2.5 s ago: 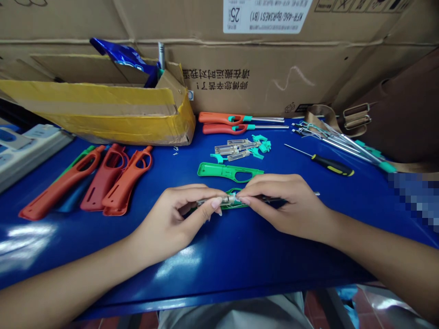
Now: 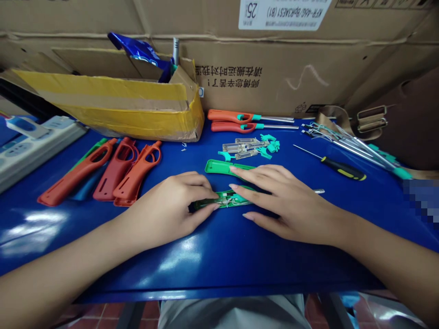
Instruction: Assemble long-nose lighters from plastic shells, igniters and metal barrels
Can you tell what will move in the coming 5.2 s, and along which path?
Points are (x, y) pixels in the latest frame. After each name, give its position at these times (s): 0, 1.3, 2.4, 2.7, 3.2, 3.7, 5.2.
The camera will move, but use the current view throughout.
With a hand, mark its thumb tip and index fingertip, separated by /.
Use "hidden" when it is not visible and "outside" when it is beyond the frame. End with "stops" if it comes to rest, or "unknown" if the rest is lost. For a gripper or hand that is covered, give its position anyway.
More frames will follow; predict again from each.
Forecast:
green lighter shell with igniter and metal barrel: (230, 198) (226, 198) (237, 189) stops
left hand: (219, 205)/(224, 203) (220, 206)/(223, 204) (211, 203)/(242, 197) (210, 203)/(241, 195) (210, 202)/(243, 196) (209, 206)/(242, 197) (212, 202)/(240, 198)
right hand: (248, 218)/(228, 195) (246, 221)/(224, 205) (253, 192)/(255, 195) (252, 196)/(251, 200) (253, 197)/(251, 205) (254, 197)/(252, 206) (249, 199)/(250, 210)

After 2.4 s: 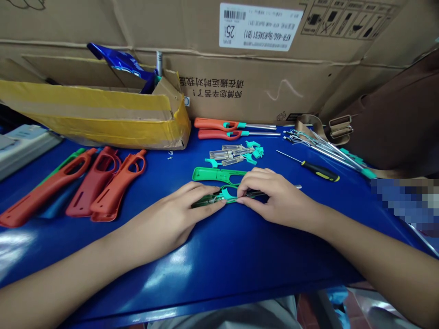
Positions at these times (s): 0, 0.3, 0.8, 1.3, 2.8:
right hand: (239, 198)/(241, 201) (239, 202)/(238, 206) (239, 203)/(238, 211) (240, 204)/(239, 212) (236, 205)/(237, 216)

